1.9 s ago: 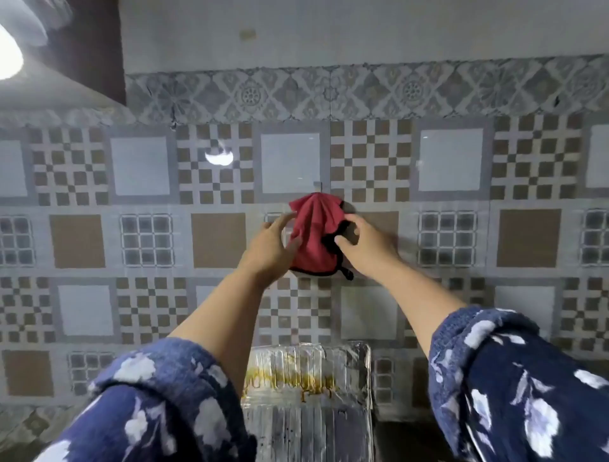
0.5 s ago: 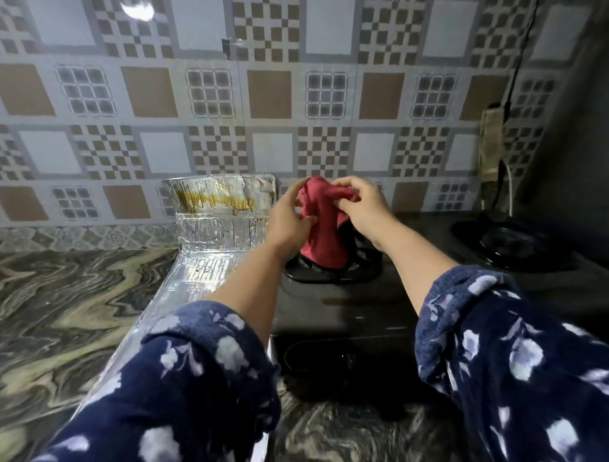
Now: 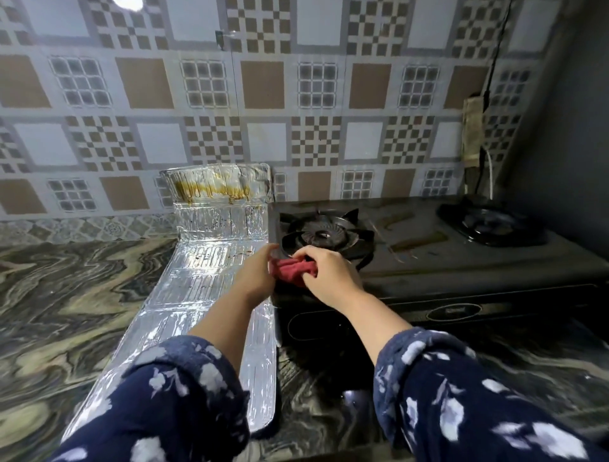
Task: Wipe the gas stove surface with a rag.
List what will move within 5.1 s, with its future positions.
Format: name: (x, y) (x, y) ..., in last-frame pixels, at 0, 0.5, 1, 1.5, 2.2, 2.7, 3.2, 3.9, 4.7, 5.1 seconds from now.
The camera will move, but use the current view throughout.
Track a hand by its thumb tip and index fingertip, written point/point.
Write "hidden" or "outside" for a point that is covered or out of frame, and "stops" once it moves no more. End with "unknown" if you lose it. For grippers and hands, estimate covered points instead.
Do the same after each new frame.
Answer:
red rag with black trim: (293, 271) (302, 287) (314, 281) (337, 284) (423, 266) (475, 263) (542, 259) (574, 250) (440, 261) (406, 244)
left hand: (275, 275)/(278, 246) (278, 276)/(277, 256) (283, 280)/(281, 260) (297, 272)/(297, 269) (368, 266)/(365, 266) (443, 262)/(445, 261) (489, 251)/(483, 248) (505, 252)/(490, 245) (403, 247)/(407, 236) (371, 233)/(377, 225)
right hand: (305, 274)/(293, 259) (290, 279)/(285, 266) (295, 277)/(290, 263) (315, 280)/(313, 264) (396, 261)/(395, 245) (452, 260)/(447, 246) (516, 253)/(522, 242) (546, 242)/(556, 233) (412, 259)/(409, 242) (379, 245)/(377, 231)

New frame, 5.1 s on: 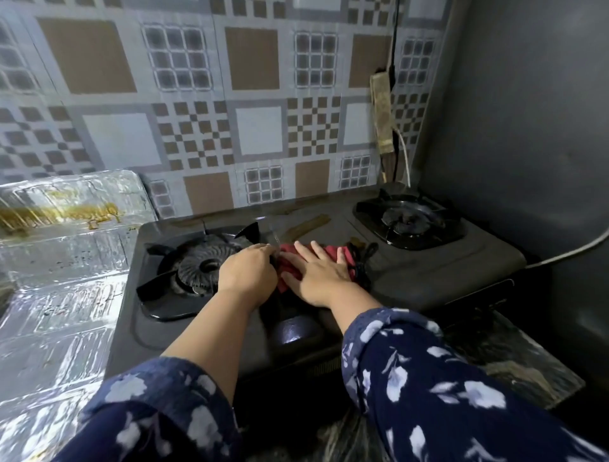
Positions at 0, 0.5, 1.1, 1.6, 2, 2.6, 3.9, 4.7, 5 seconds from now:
red rag with black trim: (316, 265) (309, 242) (307, 205) (329, 222) (340, 241) (314, 204) (367, 188) (321, 199) (300, 205)
left hand: (267, 261)/(278, 246) (272, 234)/(275, 235) (283, 210)/(286, 204) (301, 228)/(305, 221) (310, 237)/(313, 230) (299, 202)/(298, 190) (335, 207)/(322, 194) (322, 207)/(312, 196) (277, 217)/(271, 212)
right hand: (281, 273)/(281, 252) (279, 251)/(273, 235) (291, 202)/(290, 194) (313, 225)/(322, 209) (327, 255)/(319, 236) (301, 213)/(297, 204) (365, 193)/(355, 186) (319, 203)/(316, 192) (292, 214)/(291, 199)

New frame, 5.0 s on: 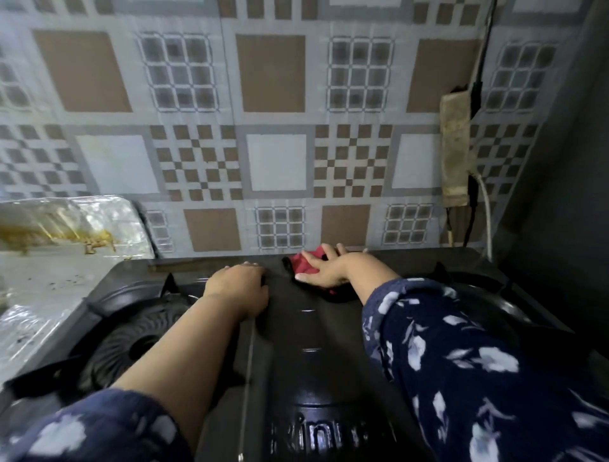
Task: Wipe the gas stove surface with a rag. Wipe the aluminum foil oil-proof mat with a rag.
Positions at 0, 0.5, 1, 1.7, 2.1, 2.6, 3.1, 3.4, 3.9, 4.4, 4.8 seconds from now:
red rag with black trim: (312, 265) (243, 266) (166, 266) (191, 263) (253, 284) (256, 396) outside outside outside outside outside
left hand: (265, 283)/(265, 272) (180, 275)/(167, 262) (137, 294)/(107, 284) (140, 283)/(115, 263) (185, 313)/(165, 287) (150, 440)/(152, 373) outside outside unknown
right hand: (295, 277)/(304, 253) (225, 282)/(232, 257) (147, 283)/(145, 261) (177, 271)/(184, 261) (240, 298)/(244, 279) (225, 424)/(239, 372) outside outside unknown

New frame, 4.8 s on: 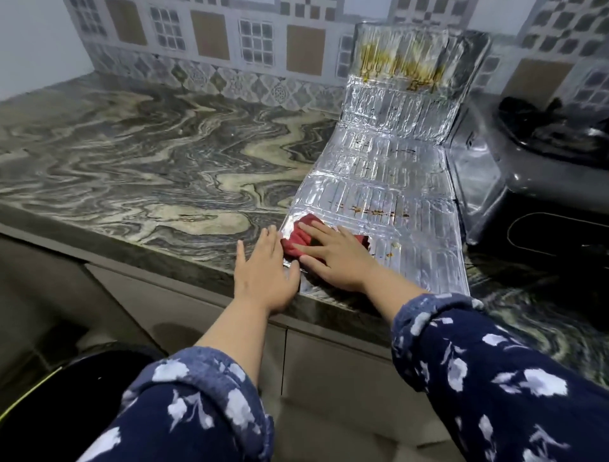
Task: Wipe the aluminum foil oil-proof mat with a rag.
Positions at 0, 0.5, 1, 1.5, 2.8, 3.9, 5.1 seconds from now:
red rag with black trim: (312, 242) (319, 207) (325, 192) (338, 236) (384, 235) (356, 244) (357, 221)
aluminum foil oil-proof mat: (383, 173) (383, 173) (383, 173) (383, 173) (386, 177) (363, 177) (350, 200)
left hand: (295, 258)/(277, 227) (294, 257)/(278, 226) (295, 257)/(277, 226) (297, 257)/(278, 229) (330, 234)/(301, 209) (304, 214)/(277, 192) (287, 228)/(264, 198)
right hand: (302, 256)/(289, 242) (309, 217)/(300, 204) (312, 198)/(303, 186) (331, 251)/(312, 236) (381, 251)/(371, 227) (355, 269)/(334, 240) (345, 234)/(335, 214)

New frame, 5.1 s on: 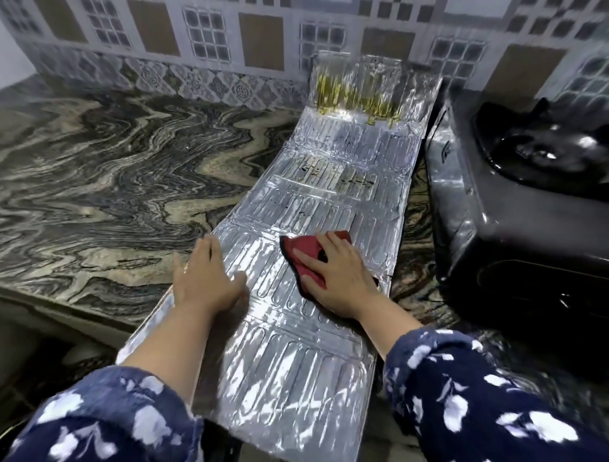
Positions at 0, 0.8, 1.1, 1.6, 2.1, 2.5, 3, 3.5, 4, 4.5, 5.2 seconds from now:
red rag with black trim: (316, 257) (343, 185) (276, 226) (275, 187) (274, 222) (262, 258) (246, 269) (246, 222) (281, 166) (306, 215) (335, 191)
aluminum foil oil-proof mat: (319, 217) (312, 217) (311, 228) (293, 230) (291, 245) (277, 274) (260, 290) (269, 255) (275, 237) (278, 259) (282, 250)
left hand: (240, 267)/(214, 232) (267, 235)/(232, 212) (257, 245)/(224, 218) (247, 248)/(212, 220) (246, 252)/(212, 224) (215, 280)/(183, 247) (212, 260)/(198, 233) (228, 229)/(207, 217) (246, 232)/(209, 213) (246, 235)/(208, 213) (254, 215)/(218, 196)
right hand: (301, 275)/(294, 249) (328, 190)/(327, 179) (263, 233)/(253, 220) (266, 194)/(259, 181) (262, 230)/(256, 213) (247, 274)/(242, 249) (232, 289)/(219, 259) (238, 229)/(228, 210) (271, 173)/(269, 160) (303, 227)/(293, 209) (323, 196)/(319, 181)

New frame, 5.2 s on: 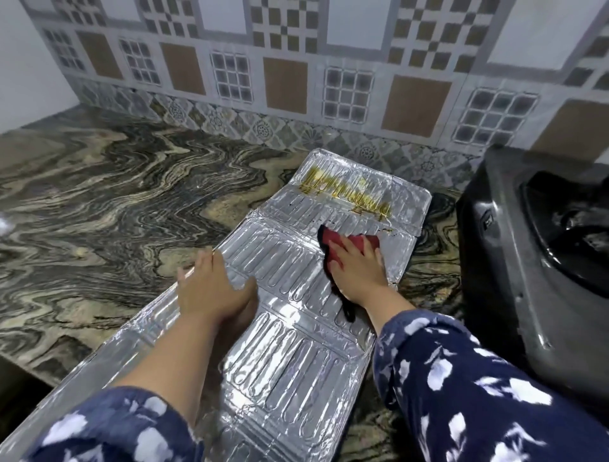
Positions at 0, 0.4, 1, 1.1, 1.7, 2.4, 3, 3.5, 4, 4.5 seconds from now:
red rag with black trim: (348, 251) (329, 264) (377, 195) (362, 195) (294, 230) (302, 178) (285, 211) (319, 182) (390, 213) (327, 255)
aluminum foil oil-proof mat: (276, 324) (281, 321) (292, 301) (293, 301) (279, 308) (277, 283) (274, 292) (280, 284) (280, 293) (274, 301)
left hand: (251, 273)/(216, 247) (296, 255)/(262, 227) stops
right hand: (332, 256)/(331, 237) (319, 273)/(306, 252) (361, 197)/(362, 184) (348, 197)/(346, 183) (285, 238)/(274, 224) (292, 182)/(285, 171) (276, 220)/(266, 205) (304, 184)/(309, 171) (374, 211)/(386, 198) (320, 248)/(314, 230)

